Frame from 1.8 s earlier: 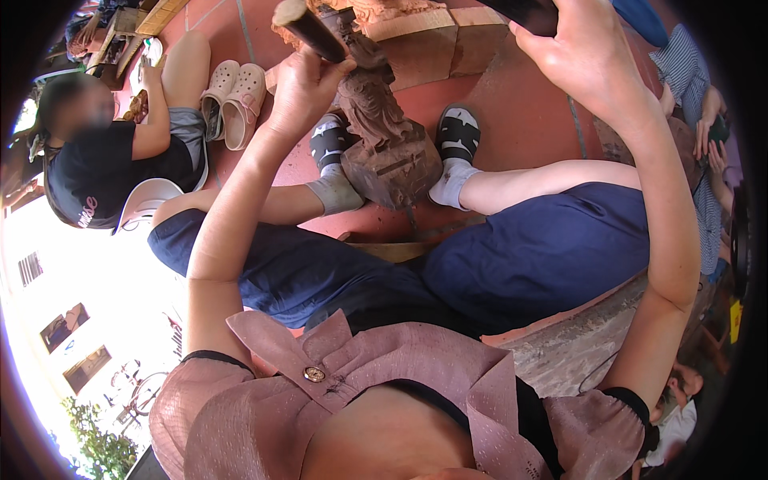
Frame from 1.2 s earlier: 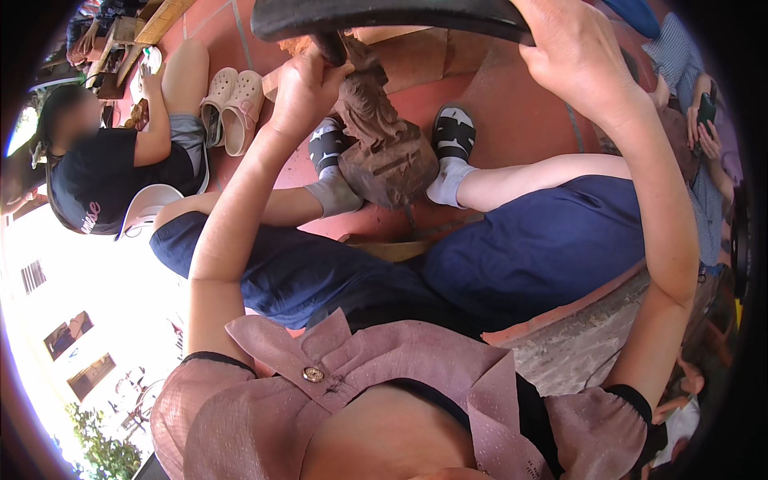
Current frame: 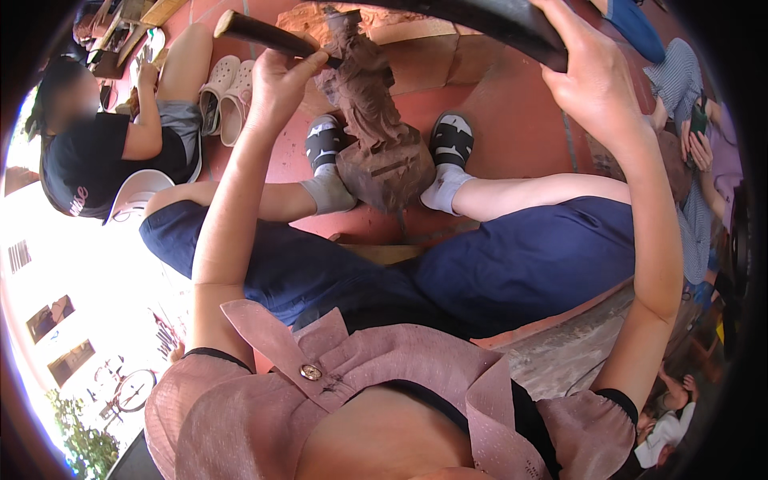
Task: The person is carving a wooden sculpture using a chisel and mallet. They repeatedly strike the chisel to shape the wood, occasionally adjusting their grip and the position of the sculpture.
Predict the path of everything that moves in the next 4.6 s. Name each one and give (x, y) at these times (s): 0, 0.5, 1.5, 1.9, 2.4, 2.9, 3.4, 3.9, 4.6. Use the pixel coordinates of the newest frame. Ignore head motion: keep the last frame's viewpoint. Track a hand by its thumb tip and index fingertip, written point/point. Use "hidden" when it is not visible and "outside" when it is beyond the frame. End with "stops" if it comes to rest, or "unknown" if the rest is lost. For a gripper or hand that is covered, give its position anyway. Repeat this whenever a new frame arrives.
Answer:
wood-handled chisel: (288, 43) (311, 52) (277, 79) (288, 85) (285, 46) (315, 43) (329, 26) (326, 38) hidden
long black wooden mallet: (486, 17) (420, 13) outside (387, 31) outside outside outside outside (337, 28)
left hand: (325, 57)/(320, 47) (341, 71)/(338, 61) (306, 86)/(297, 74) (299, 85)/(301, 75) (309, 51)/(281, 19) (339, 54)/(308, 20) (348, 39)/outside (347, 51)/(320, 18) (347, 67)/(328, 51)
right hand: (558, 61)/(540, 11) (541, 51)/(514, 1) (536, 29)/outside (493, 36)/outside (501, 25)/outside (488, 21)/outside (465, 17)/outside (442, 14)/outside (443, 18)/outside

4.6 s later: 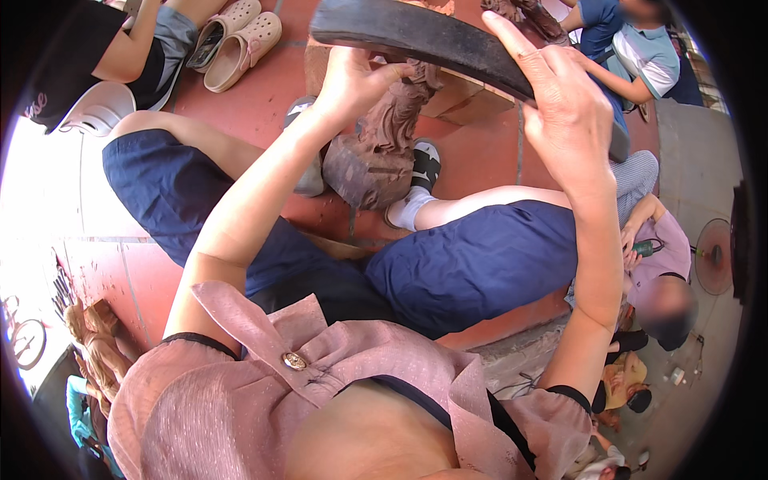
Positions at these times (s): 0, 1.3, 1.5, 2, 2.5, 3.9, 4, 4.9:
wood-handled chisel: hidden (518, 118) (508, 92) (511, 120) (499, 98) (485, 80) (485, 80) (496, 103)
long black wooden mallet: (468, 48) (595, 70) (593, 75) (580, 87) (578, 90) (567, 117) (569, 117) (573, 115)
left hand: (409, 70)/(403, 47) (540, 144)/(555, 122) (548, 118)/(554, 96) (550, 151)/(546, 130) (542, 113)/(527, 107) (534, 84)/(533, 76) (534, 84)/(532, 76) (535, 109)/(534, 105)
right hand: (535, 92)/(499, 19) (569, 125)/(583, 100) (568, 126)/(580, 106) (561, 129)/(575, 120) (558, 135)/(575, 126) (553, 153)/(561, 146) (553, 152)/(561, 146) (564, 147)/(575, 129)

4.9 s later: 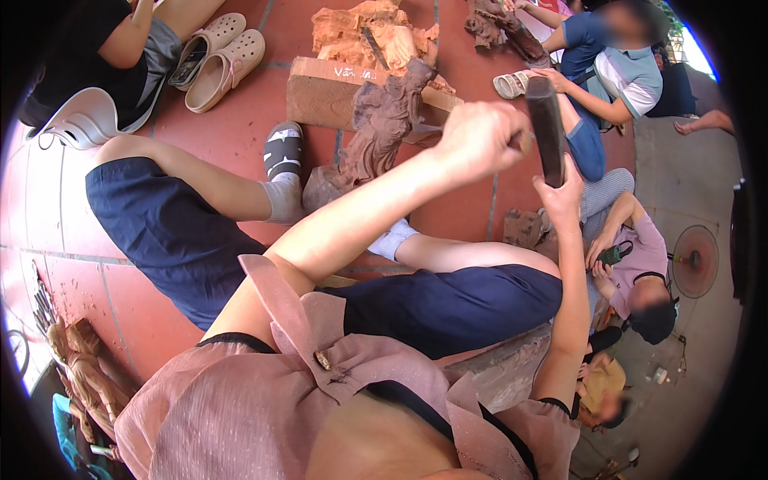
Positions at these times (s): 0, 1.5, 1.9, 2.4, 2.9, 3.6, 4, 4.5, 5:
wood-handled chisel: (474, 136) (473, 119) (471, 117) (470, 109) (473, 110) (467, 110) (479, 122) (471, 112) (467, 106)
long black wooden mallet: (550, 142) (566, 142) (579, 146) (549, 141) (575, 147) (547, 142) (559, 143) (568, 142) (546, 138)
left hand: (513, 142)/(512, 138) (517, 134)/(503, 128) (511, 129)/(503, 123) (512, 119)/(511, 111) (514, 119)/(514, 112) (511, 121)/(505, 114) (517, 141)/(518, 137) (509, 126)/(507, 123) (512, 118)/(510, 111)

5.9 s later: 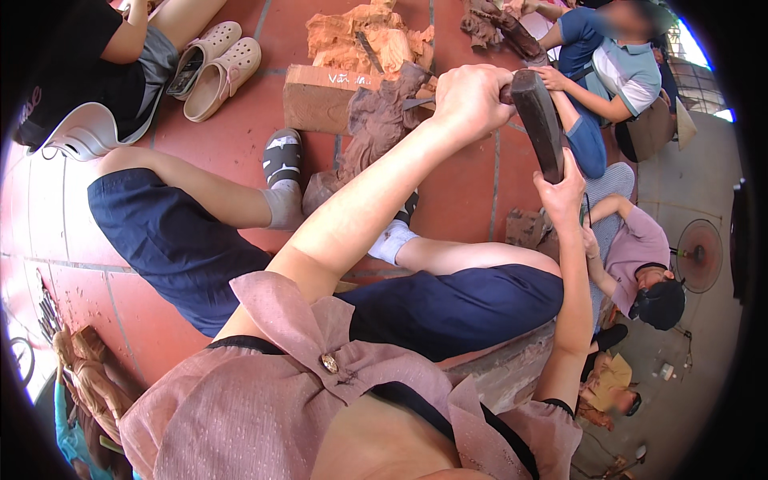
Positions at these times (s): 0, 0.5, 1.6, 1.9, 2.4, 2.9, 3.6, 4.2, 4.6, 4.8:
wood-handled chisel: (458, 98) (478, 168) (344, 119) (349, 119) (346, 113) (346, 108) (345, 101) (347, 114) (392, 142) (349, 102)
long black wooden mallet: (545, 132) (563, 127) (503, 102) (487, 105) (430, 86) (465, 107) (475, 96) (479, 110) (486, 107) (482, 98)
left hand: (506, 101)/(501, 97) (511, 185)/(499, 173) (346, 126)/(338, 108) (354, 131)/(348, 116) (363, 123)/(360, 105) (390, 114)/(388, 94) (365, 110)/(360, 91) (394, 113)/(389, 94) (403, 146)/(405, 133) (373, 110)/(371, 92)
right hand: (540, 170)/(552, 153) (539, 169)/(551, 161) (517, 160)/(532, 122) (510, 161)/(520, 123) (482, 102)/(462, 48) (515, 121)/(493, 69) (524, 132)/(511, 66) (523, 120)/(501, 68) (528, 132)/(514, 70) (529, 136)/(519, 64)

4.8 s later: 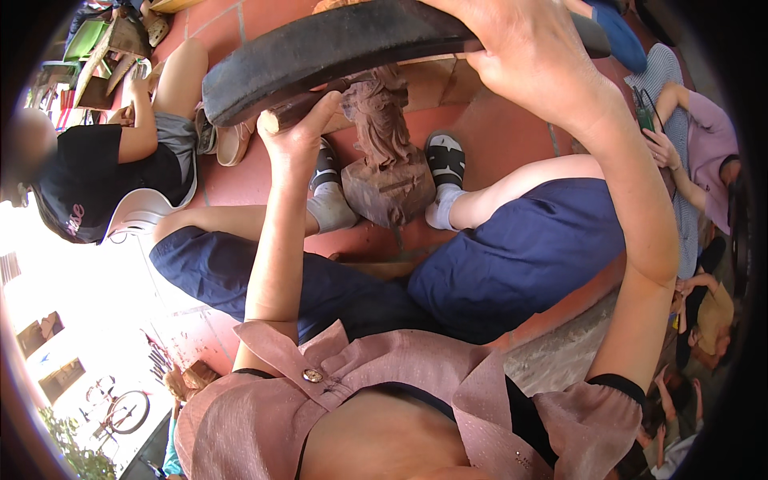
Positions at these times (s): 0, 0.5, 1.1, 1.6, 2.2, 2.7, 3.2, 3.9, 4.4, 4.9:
wood-handled chisel: (312, 102) (312, 102) (311, 103) (323, 102) (323, 96) (311, 88) (340, 72) (320, 74) (309, 83) (303, 79)
long black wooden mallet: (390, 31) (390, 20) (397, 14) (374, 29) (324, 48) (364, 29) (306, 16) (385, 9) stops
left hand: (338, 97)/(327, 83) (355, 68)/(344, 54) (341, 102)/(324, 91) (345, 102)/(329, 89) (349, 94)/(342, 82) (337, 84)/(326, 71) (352, 79)/(340, 64) (343, 70)/(336, 62) (332, 73)/(323, 65) (328, 70)/(321, 64)
right hand: (483, 37)/outside (464, 17)/outside (484, 23)/outside (472, 35)/outside (401, 26)/(319, 1) (461, 32)/outside (399, 41)/outside (375, 25)/(318, 5) (379, 30)/(314, 6) (388, 24)/(320, 5)

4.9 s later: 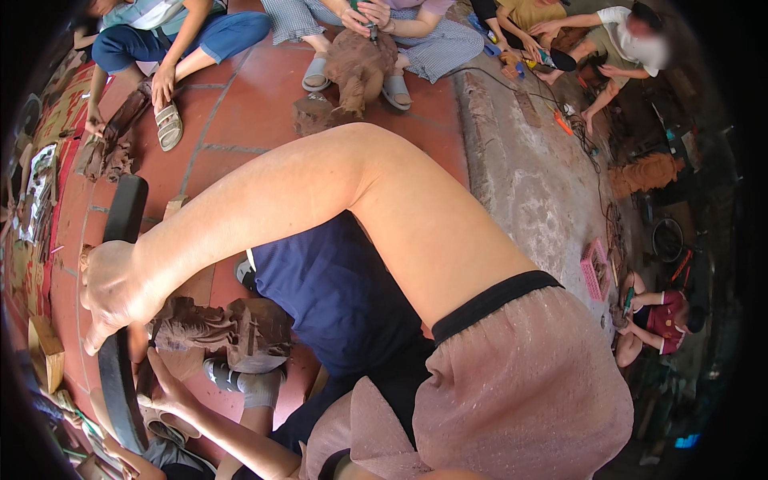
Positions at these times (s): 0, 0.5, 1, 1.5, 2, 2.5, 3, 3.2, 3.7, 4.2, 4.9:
wood-handled chisel: (146, 370) (152, 371) (163, 361) (163, 358) (163, 356) (165, 362) (168, 366) (169, 366) (166, 367) (164, 379) (178, 373)
long black wooden mallet: (112, 312) (108, 301) (105, 294) (104, 296) (106, 298) (109, 304) (111, 305) (112, 306) (114, 301) (105, 320) (117, 324)
left hand: (146, 350)/(141, 351) (154, 349)/(149, 352) (166, 346)/(158, 349) (166, 347)/(156, 345) (165, 349)/(156, 348) (166, 353)/(158, 356) (170, 353)/(162, 357) (170, 355)/(162, 358) (169, 356)/(162, 359) (168, 366)/(155, 371) (182, 358)/(170, 362)
right hand: (118, 317)/(97, 350) (119, 315)/(101, 343) (120, 301)/(95, 331) (122, 304)/(92, 332) (124, 305)/(95, 333) (125, 307)/(99, 337) (126, 309)/(104, 338) (126, 310)/(103, 339) (125, 305)/(101, 337) (125, 272)/(85, 286) (121, 278)/(98, 290)

